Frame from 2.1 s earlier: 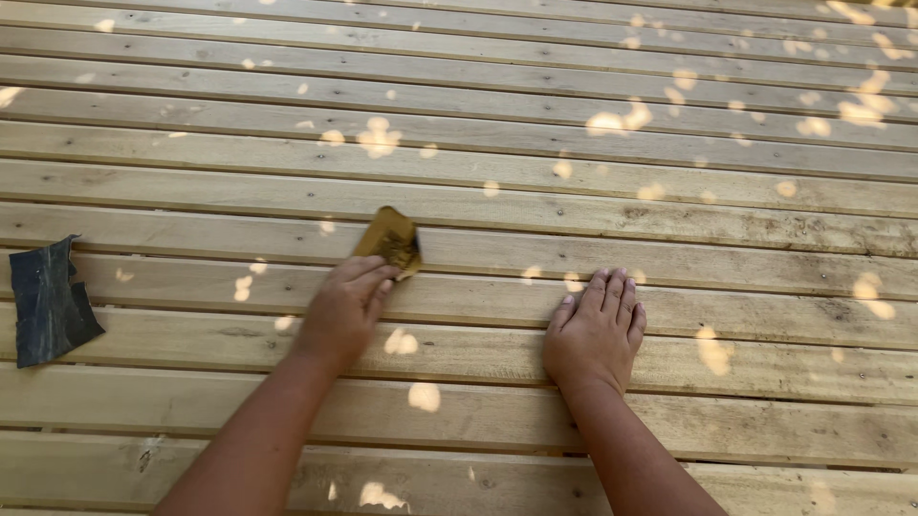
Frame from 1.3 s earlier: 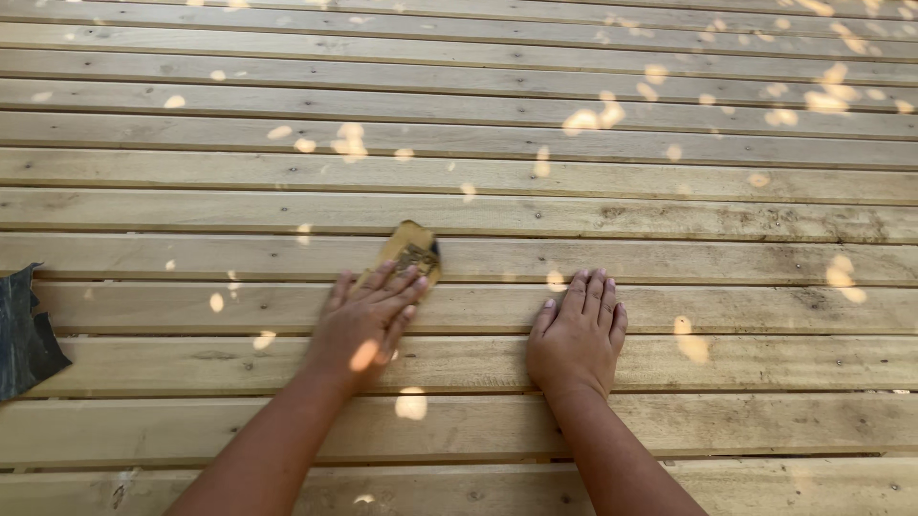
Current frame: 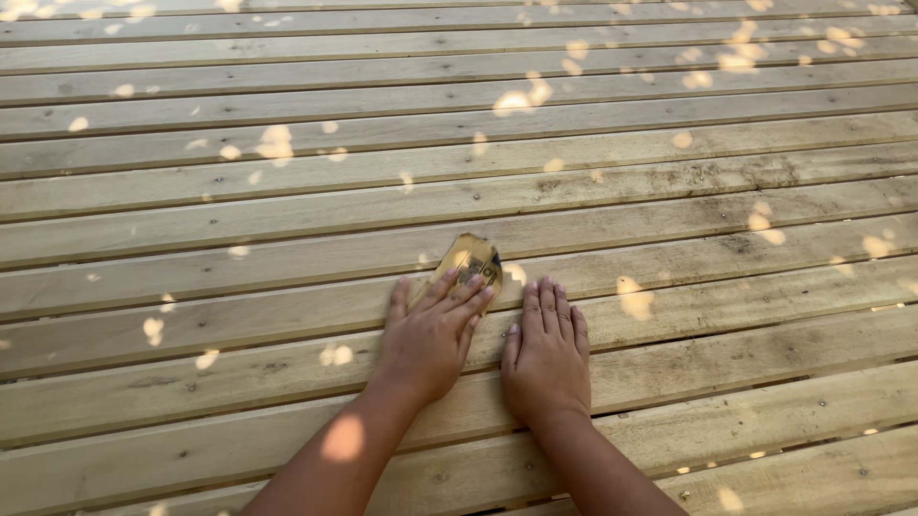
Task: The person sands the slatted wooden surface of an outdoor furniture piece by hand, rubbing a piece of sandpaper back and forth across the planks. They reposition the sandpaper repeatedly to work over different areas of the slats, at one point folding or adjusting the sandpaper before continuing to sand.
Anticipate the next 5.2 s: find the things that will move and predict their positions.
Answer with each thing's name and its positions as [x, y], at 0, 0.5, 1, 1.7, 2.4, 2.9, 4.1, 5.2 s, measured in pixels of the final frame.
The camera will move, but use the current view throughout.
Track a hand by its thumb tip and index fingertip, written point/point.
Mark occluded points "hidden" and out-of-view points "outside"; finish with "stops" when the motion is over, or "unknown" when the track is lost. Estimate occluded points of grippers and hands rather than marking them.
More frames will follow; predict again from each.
yellow-backed sandpaper: [466, 269] [492, 248] [214, 281] [279, 309] [186, 387] [396, 323] [205, 292] [382, 262]
left hand: [474, 316]/[489, 288] [501, 298]/[509, 276] [254, 303]/[260, 280] [301, 350]/[319, 325] [158, 380]/[188, 372] [203, 348]/[212, 336] [169, 366]/[148, 321] [156, 363]/[131, 318]
right hand: [516, 329]/[538, 285] [519, 324]/[537, 281] [524, 319]/[541, 277] [528, 315]/[544, 272] [470, 333]/[484, 282] [410, 354]/[413, 355] [209, 340]/[204, 332] [373, 293]/[380, 287]

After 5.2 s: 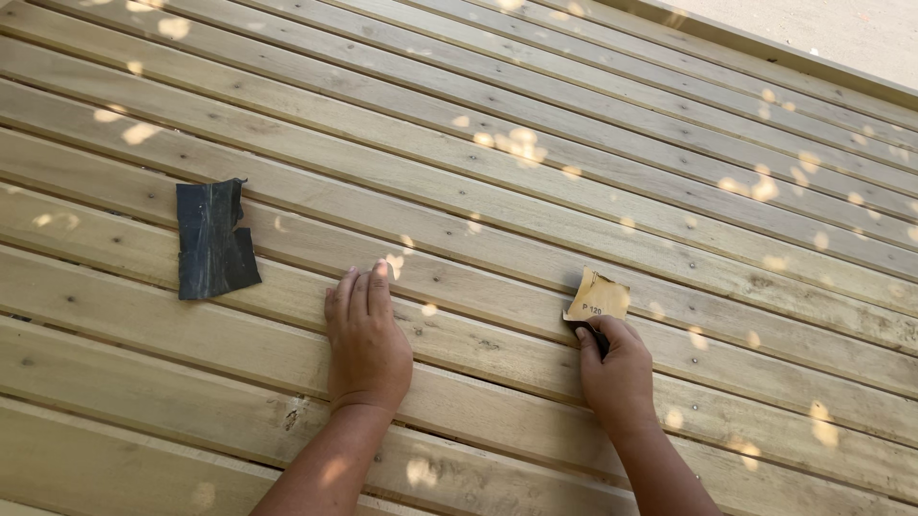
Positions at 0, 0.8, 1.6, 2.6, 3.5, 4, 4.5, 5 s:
yellow-backed sandpaper: [597, 304] [485, 289] [458, 275] [467, 265] [620, 328] [482, 288] [583, 316] [664, 340]
right hand: [577, 329]/[582, 325] [448, 335]/[440, 293] [414, 327]/[413, 276] [429, 311]/[429, 267] [603, 361]/[604, 355] [461, 326]/[461, 320] [558, 347]/[563, 338] [644, 374]/[648, 360]

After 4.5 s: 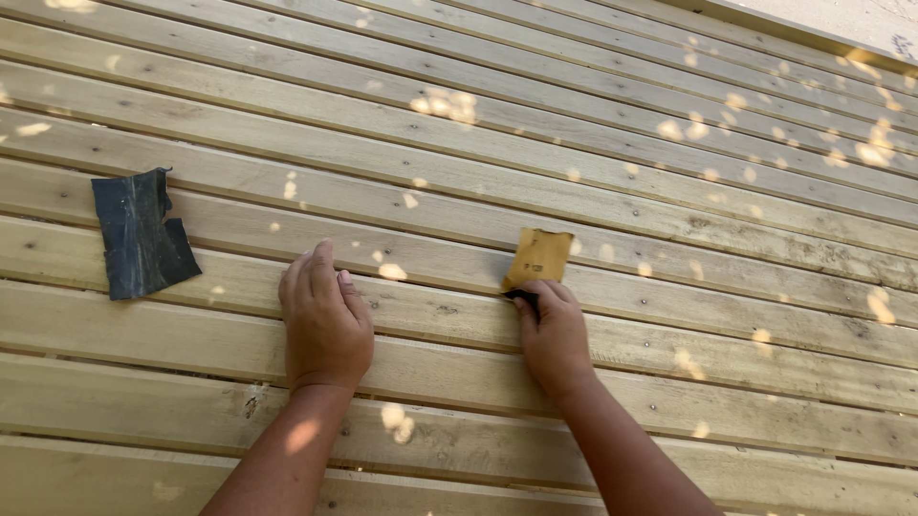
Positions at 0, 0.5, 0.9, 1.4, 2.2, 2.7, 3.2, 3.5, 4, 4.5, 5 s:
yellow-backed sandpaper: [536, 265] [613, 280] [508, 262] [616, 288] [409, 328] [468, 309] [552, 318] [644, 337] [639, 334] [641, 332] [654, 334]
left hand: [344, 274]/[327, 240] [342, 279]/[324, 245] [344, 276]/[325, 244] [337, 285]/[325, 246] [328, 321]/[322, 273] [323, 323]/[322, 276] [318, 326]/[315, 278] stops
right hand: [517, 298]/[521, 289] [598, 313]/[601, 301] [498, 302]/[499, 291] [594, 325]/[598, 314] [369, 396]/[355, 338] [447, 378]/[437, 338] [536, 367]/[539, 360] [636, 374]/[642, 367] [631, 368]/[635, 360] [634, 359]/[640, 356] [638, 364]/[640, 367]

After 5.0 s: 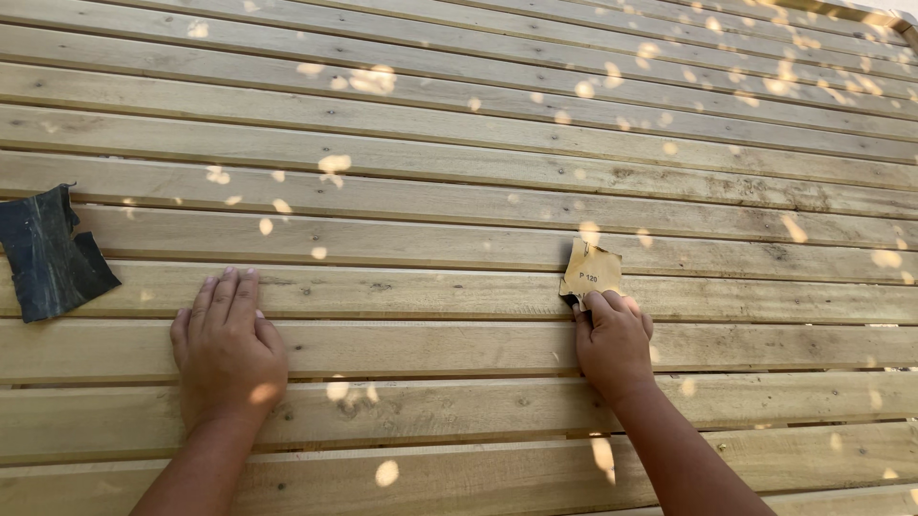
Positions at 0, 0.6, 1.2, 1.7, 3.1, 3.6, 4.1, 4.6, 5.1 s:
yellow-backed sandpaper: [590, 277] [564, 270] [529, 273] [550, 271] [549, 232] [531, 246] [510, 269] [483, 261] [449, 258]
left hand: [255, 315]/[247, 273] [260, 314]/[251, 271] [264, 311]/[253, 269] [267, 311]/[255, 268] [279, 305]/[265, 262] stops
right hand: [578, 307]/[581, 310] [539, 304]/[544, 303] [509, 319]/[514, 315] [523, 307]/[530, 303] [518, 284]/[527, 243] [505, 293]/[510, 250] [488, 317]/[484, 269] [460, 307]/[453, 263] [439, 312]/[426, 270]

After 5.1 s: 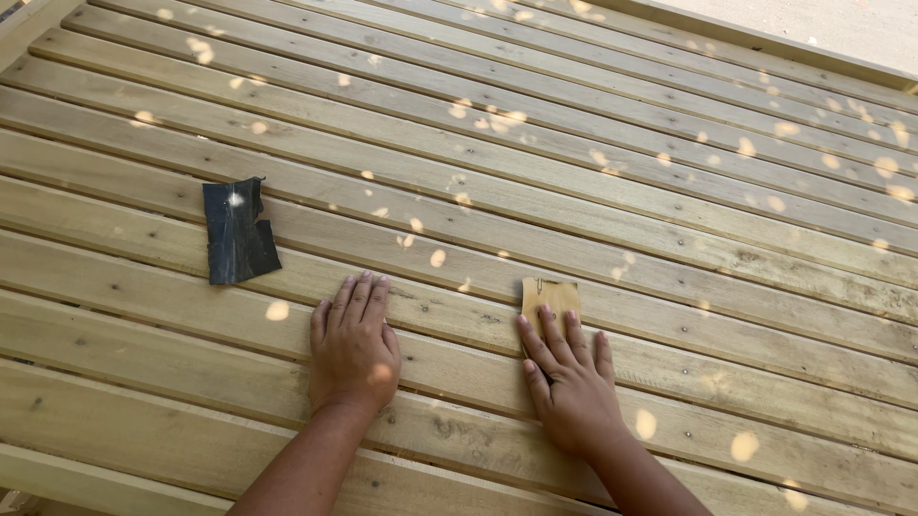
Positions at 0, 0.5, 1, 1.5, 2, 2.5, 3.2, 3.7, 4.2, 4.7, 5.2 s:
yellow-backed sandpaper: [549, 311] [518, 281] [459, 271] [450, 249] [453, 250] [474, 233] [449, 247] [631, 276] [473, 336] [425, 280] [436, 300]
left hand: [383, 322]/[379, 279] [382, 321]/[380, 278] [384, 322]/[382, 278] [384, 323]/[381, 276] [387, 321]/[385, 276] [382, 322]/[380, 279] [367, 317]/[368, 281] [363, 317]/[366, 286] [436, 366]/[450, 316] [460, 316]/[462, 289] [449, 336]/[458, 313]
right hand: [528, 362]/[524, 317] [496, 331]/[490, 290] [446, 327]/[438, 288] [433, 303]/[426, 265] [436, 307]/[431, 269] [459, 280]/[451, 243] [431, 300]/[422, 262] [599, 311]/[602, 273] [477, 386]/[473, 368] [573, 347]/[582, 315] unknown

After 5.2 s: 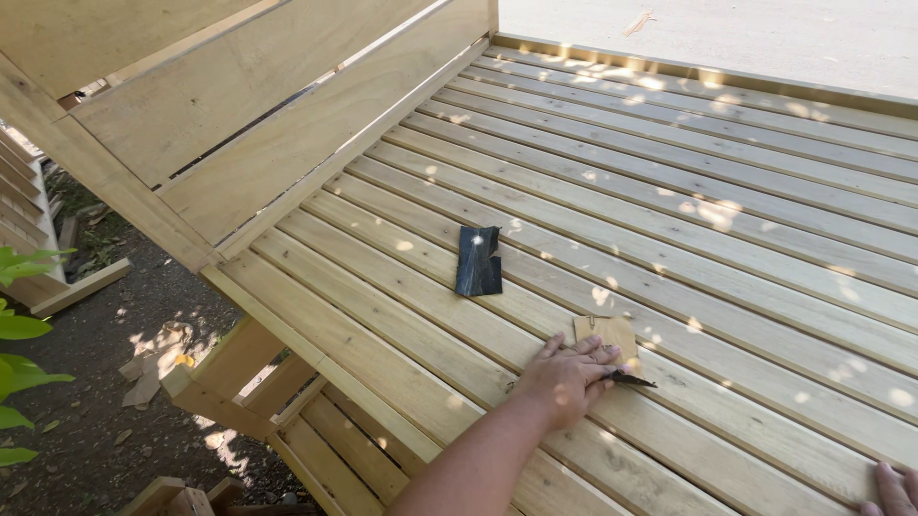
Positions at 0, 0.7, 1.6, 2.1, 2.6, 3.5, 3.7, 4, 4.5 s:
yellow-backed sandpaper: [610, 351] [641, 391] outside [511, 367] outside [635, 463] [532, 418] outside [514, 413]
left hand: [617, 388]/[629, 371] [633, 434]/[657, 416] outside [518, 423]/[553, 421] outside [606, 514]/outside [525, 481]/[565, 492] outside [505, 472]/[542, 480]

